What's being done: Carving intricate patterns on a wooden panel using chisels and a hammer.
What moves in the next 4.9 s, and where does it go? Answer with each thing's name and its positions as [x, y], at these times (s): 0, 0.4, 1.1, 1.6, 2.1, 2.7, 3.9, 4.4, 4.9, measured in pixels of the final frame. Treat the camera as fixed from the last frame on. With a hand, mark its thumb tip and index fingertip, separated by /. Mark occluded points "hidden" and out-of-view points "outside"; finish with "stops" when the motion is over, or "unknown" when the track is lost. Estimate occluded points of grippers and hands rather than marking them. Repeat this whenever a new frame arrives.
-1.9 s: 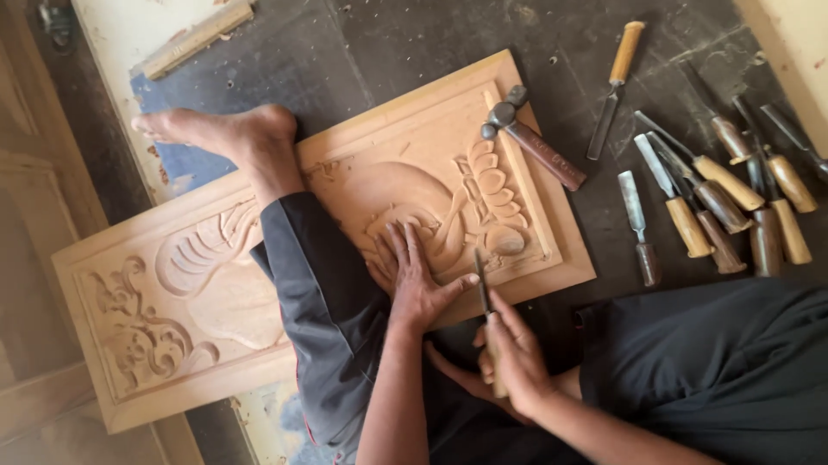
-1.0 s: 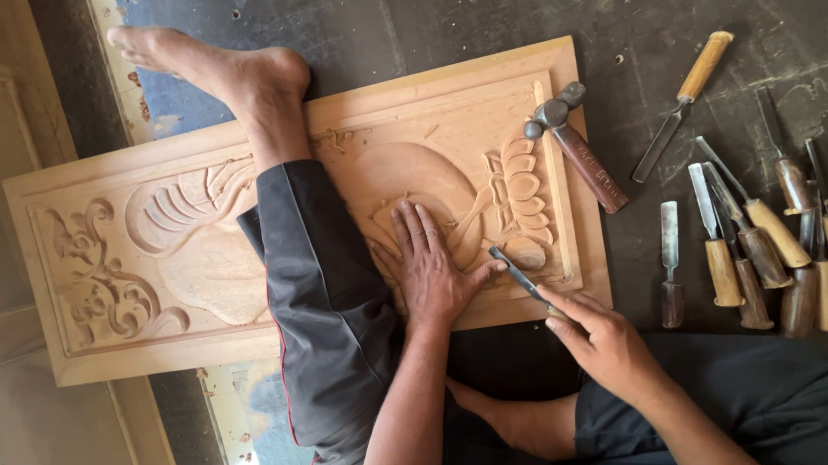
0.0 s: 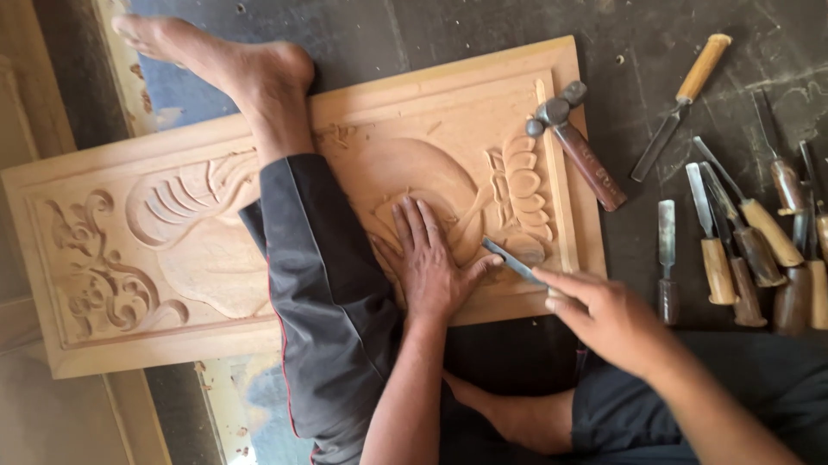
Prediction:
flat chisel with pale wooden handle: [549, 287] [556, 306] [553, 294] [573, 274] [562, 294] [563, 280] [533, 341] [503, 348] [495, 351]
left hand: [502, 261]/[414, 202] [506, 266]/[412, 202] [500, 257]/[414, 203] [462, 241]/[417, 196] [510, 263]/[421, 201] [509, 260]/[424, 202] [501, 300]/[507, 304] [496, 291]/[505, 302] [494, 285]/[505, 297]
right hand: [550, 302]/[537, 266] [562, 314]/[549, 281] [552, 304]/[537, 271] [598, 296]/[578, 262] [578, 300]/[555, 283] [574, 282]/[555, 269] [530, 345]/[518, 307] [500, 341]/[508, 299] [493, 343]/[507, 300]

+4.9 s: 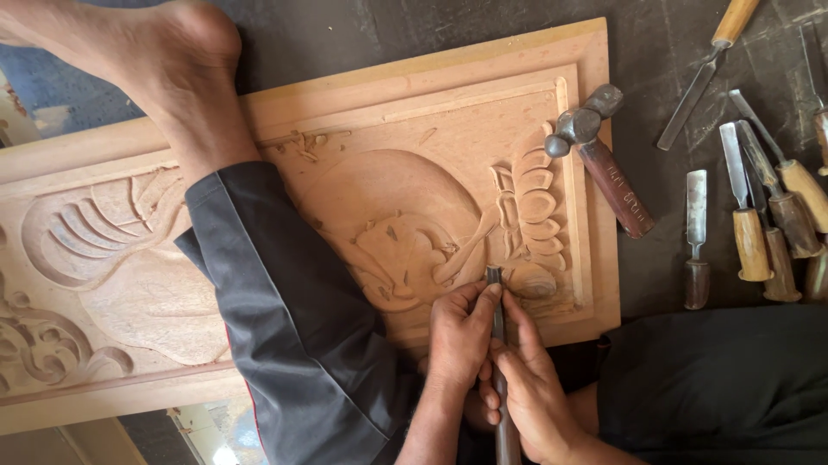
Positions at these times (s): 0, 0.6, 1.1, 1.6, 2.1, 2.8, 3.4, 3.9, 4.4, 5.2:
flat chisel with pale wooden handle: [501, 358] [499, 357] [494, 356] [495, 358] [494, 354] [570, 327] [572, 243] [521, 178] [532, 193] [554, 195]
ball-peen hammer with reddish-brown handle: [600, 164] [600, 164] [600, 164] [600, 164] [600, 164] [600, 164] [600, 164] [600, 164] [635, 110] [610, 117]
left hand: [496, 285]/[507, 295] [495, 286]/[505, 298] [492, 284]/[503, 297] [492, 283]/[502, 298] [492, 283]/[502, 300] [486, 300]/[485, 261] [503, 256]/[513, 209] [504, 227]/[514, 215] [510, 238]/[512, 221] [513, 240]/[528, 223]
right hand: [498, 350]/[506, 293] [493, 344]/[504, 295] [491, 342]/[502, 293] [488, 340]/[498, 290] [487, 334]/[499, 291] [557, 323]/[552, 286] [594, 280]/[566, 240] [609, 155]/[630, 103] [620, 118]/[643, 91] [585, 142]/[583, 118]

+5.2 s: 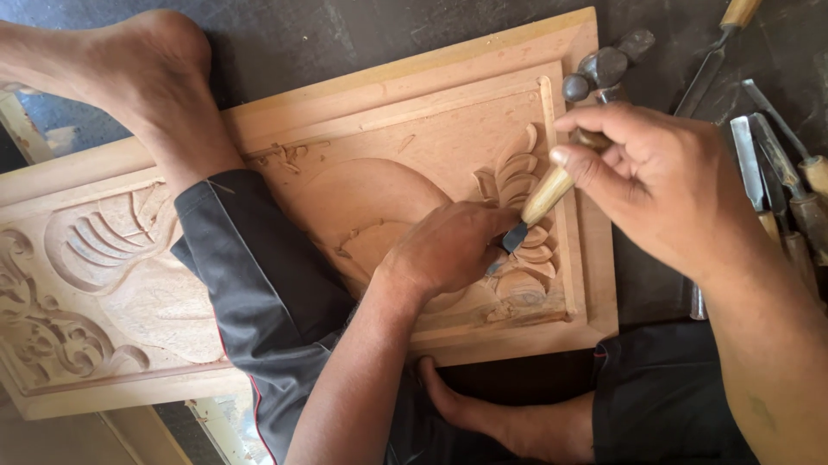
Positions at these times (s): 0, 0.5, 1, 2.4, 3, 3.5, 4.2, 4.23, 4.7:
flat chisel with pale wooden handle: [536, 209] [531, 212] [527, 210] [581, 307] [571, 311] [575, 291] [592, 327] [590, 333] [573, 308]
left hand: [498, 253]/[514, 235] [493, 249]/[516, 228] [499, 249]/[514, 226] [524, 292]/[415, 224] [517, 289]/[415, 218] [516, 293]/[415, 217] [551, 318]/[560, 306] [547, 313]/[564, 308] [519, 274]/[534, 276]
right hand: [561, 157]/[561, 130] [553, 156]/[554, 118] [542, 156]/[539, 127] [592, 325]/[570, 290] [583, 329]/[565, 300] [583, 307]/[565, 283] [609, 363]/[600, 316] [604, 368]/[593, 318] [584, 361]/[569, 314]

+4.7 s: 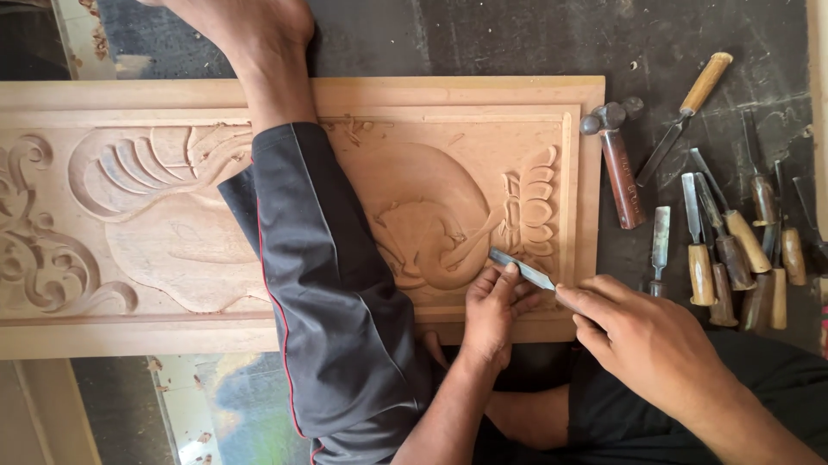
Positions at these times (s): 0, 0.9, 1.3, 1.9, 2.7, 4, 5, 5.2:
flat chisel with pale wooden handle: [559, 289] [537, 308] [537, 309] [533, 314] [537, 304] [557, 298] [544, 312] [549, 318]
left hand: [512, 265]/[523, 269] [506, 259]/[528, 258] [505, 260]/[528, 259] [495, 260]/[513, 258] [519, 351]/[504, 325] [477, 317]/[483, 264] [509, 284]/[420, 222] [507, 288]/[420, 224]
right hand: [571, 326]/[560, 286] [552, 366]/[542, 320] [555, 365]/[539, 315] [545, 363]/[542, 313] [560, 329]/[547, 303] [575, 313]/[554, 296] [560, 327]/[539, 308] [561, 327]/[542, 307]

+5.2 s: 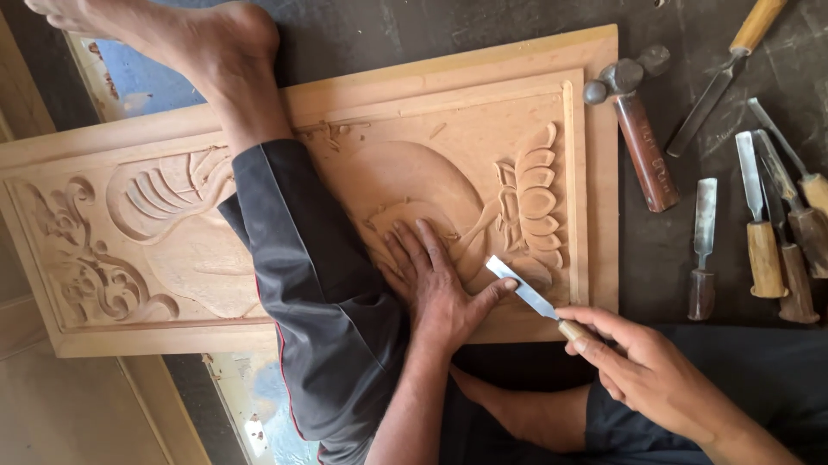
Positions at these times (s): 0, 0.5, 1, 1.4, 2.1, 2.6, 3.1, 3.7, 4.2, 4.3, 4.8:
flat chisel with pale wooden handle: [561, 322] [561, 321] [561, 307] [570, 317] [562, 309] [563, 299] [596, 316] [700, 280] [671, 268] stops
left hand: [515, 287]/[416, 221] [514, 287]/[415, 221] [512, 284]/[413, 221] [517, 291]/[411, 221] [511, 283]/[412, 220] [509, 280]/[410, 221] [465, 293]/[478, 243] [483, 332]/[490, 308] [506, 394]/[507, 362] [509, 383]/[509, 355] [501, 357]/[490, 351]
right hand: [571, 334]/[556, 308] [576, 334]/[557, 311] [573, 319]/[554, 295] [587, 324]/[564, 306] [577, 319]/[554, 300] [576, 303]/[558, 288] [619, 338]/[599, 299] [703, 295]/[690, 273] [656, 272]/[661, 264] [654, 273]/[660, 267] [650, 281]/[658, 270]

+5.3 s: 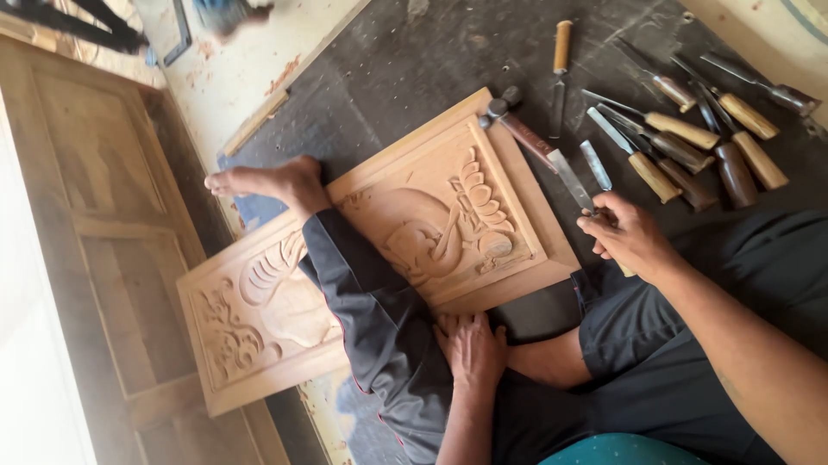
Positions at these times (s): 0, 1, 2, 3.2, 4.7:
flat chisel with pale wooden handle: [591, 213] [583, 209] [575, 236] [646, 149] [642, 180]
left hand: [501, 329]/[480, 315] [470, 282]/[467, 266] [475, 272]/[470, 228] [492, 249]/[484, 207] [496, 265]/[489, 238]
right hand: [580, 220]/[587, 215] [573, 215]/[569, 209] [560, 240]/[557, 237] [631, 160]/[640, 152] [601, 55]/[587, 50]

